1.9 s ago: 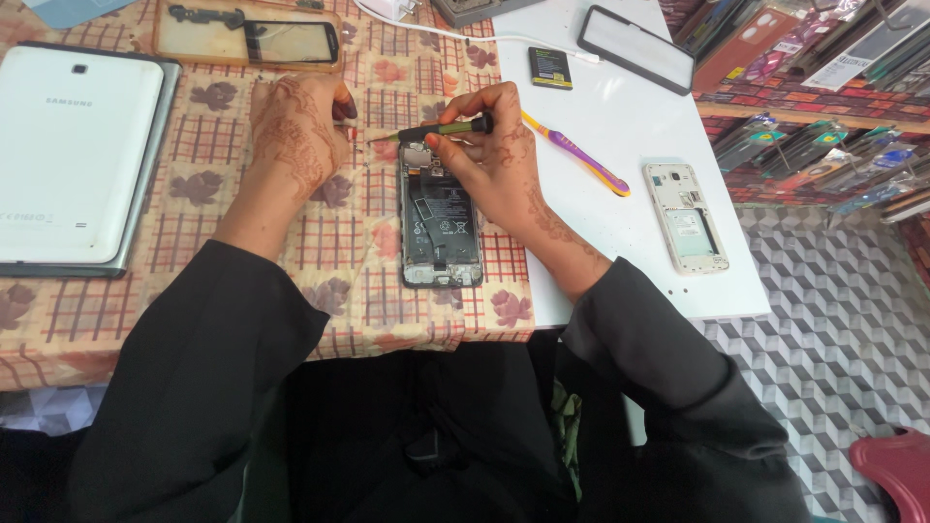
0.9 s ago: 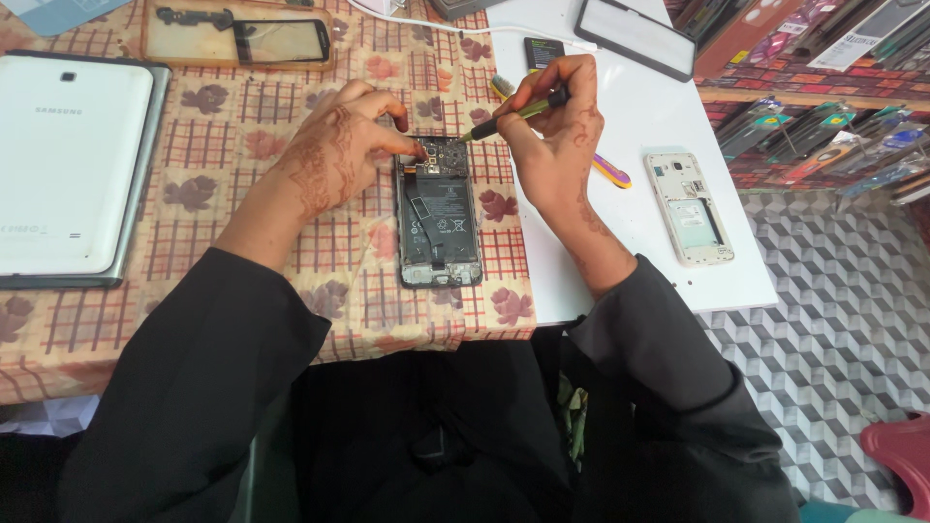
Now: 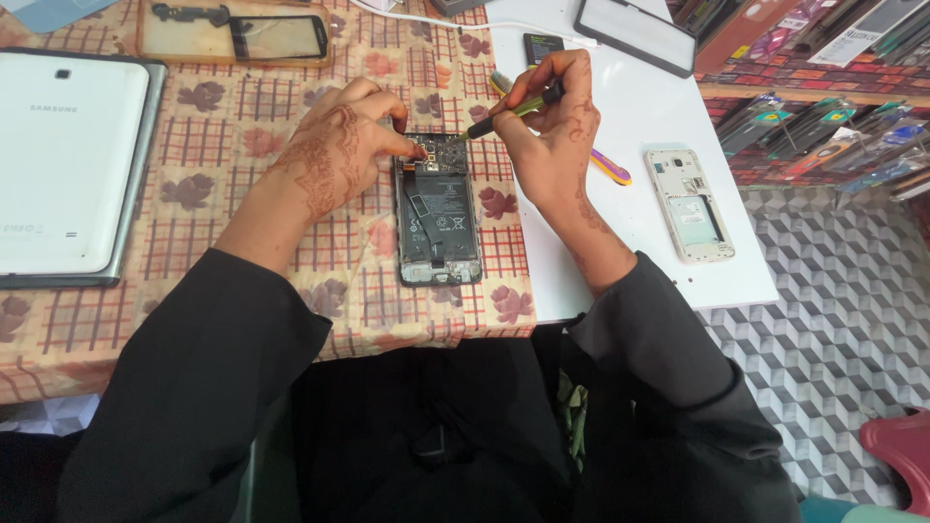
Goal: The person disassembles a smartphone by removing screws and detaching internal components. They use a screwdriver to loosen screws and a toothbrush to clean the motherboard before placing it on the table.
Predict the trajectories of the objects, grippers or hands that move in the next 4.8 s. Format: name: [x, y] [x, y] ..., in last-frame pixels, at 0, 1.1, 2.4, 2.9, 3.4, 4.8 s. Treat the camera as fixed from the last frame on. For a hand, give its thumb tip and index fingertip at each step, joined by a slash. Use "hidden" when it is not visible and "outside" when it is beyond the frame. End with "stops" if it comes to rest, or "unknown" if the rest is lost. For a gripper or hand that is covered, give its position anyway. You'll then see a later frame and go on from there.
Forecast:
green and black precision screwdriver: [509, 115] [497, 120] [491, 123] [490, 121] [515, 83] [452, 115]
left hand: [375, 160]/[421, 156] [386, 156]/[405, 153] [383, 151]/[424, 153] [396, 173]/[424, 164] [383, 160]/[420, 147] [382, 162]/[413, 155]
right hand: [506, 110]/[537, 81] [493, 124]/[525, 77] [486, 123]/[519, 80] [486, 123]/[519, 78] [510, 84]/[573, 53] [439, 137]/[461, 63]

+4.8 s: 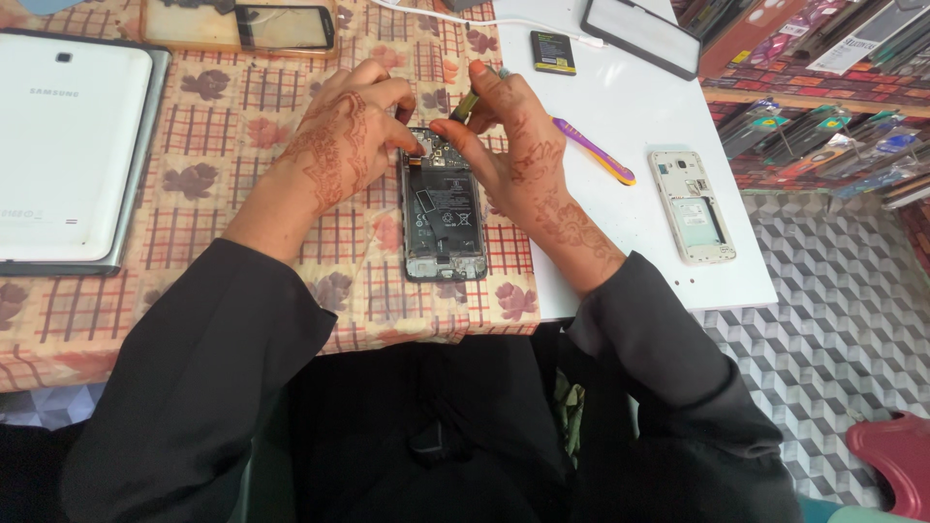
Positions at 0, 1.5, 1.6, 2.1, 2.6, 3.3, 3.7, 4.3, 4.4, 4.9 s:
green and black precision screwdriver: [462, 112] [447, 96] [454, 96] [431, 106] [467, 90] [443, 107] [444, 107] [458, 95] [467, 90] [476, 89]
left hand: [387, 157]/[419, 150] [347, 105]/[366, 97] [350, 124]/[355, 108] [361, 134]/[362, 121] [371, 134]/[372, 132] [383, 142]/[393, 134] [378, 144]/[392, 133] [383, 143]/[391, 134] [379, 148]/[392, 136] [366, 149]/[388, 137]
right hand: [447, 133]/[473, 59] [447, 112]/[467, 56] [458, 99]/[481, 56] [419, 129]/[436, 63] [445, 111]/[501, 42] [428, 128]/[480, 73] [430, 128]/[479, 75] [441, 117]/[501, 60] [447, 107]/[513, 54] [462, 95]/[529, 43]

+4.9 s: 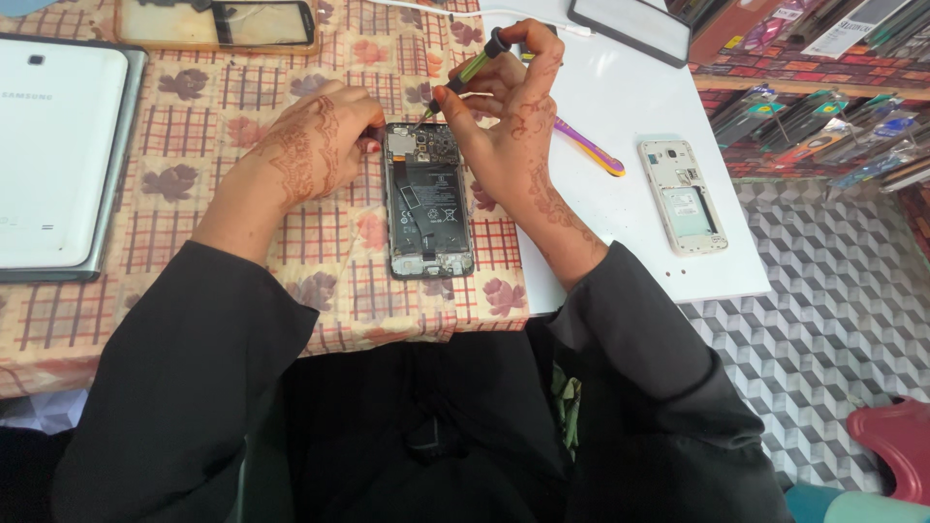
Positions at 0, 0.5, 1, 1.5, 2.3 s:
right hand: [444, 89]/[509, 34] [444, 90]/[507, 34] [445, 89]/[508, 33] [444, 90]/[507, 33] [426, 96]/[472, 29]

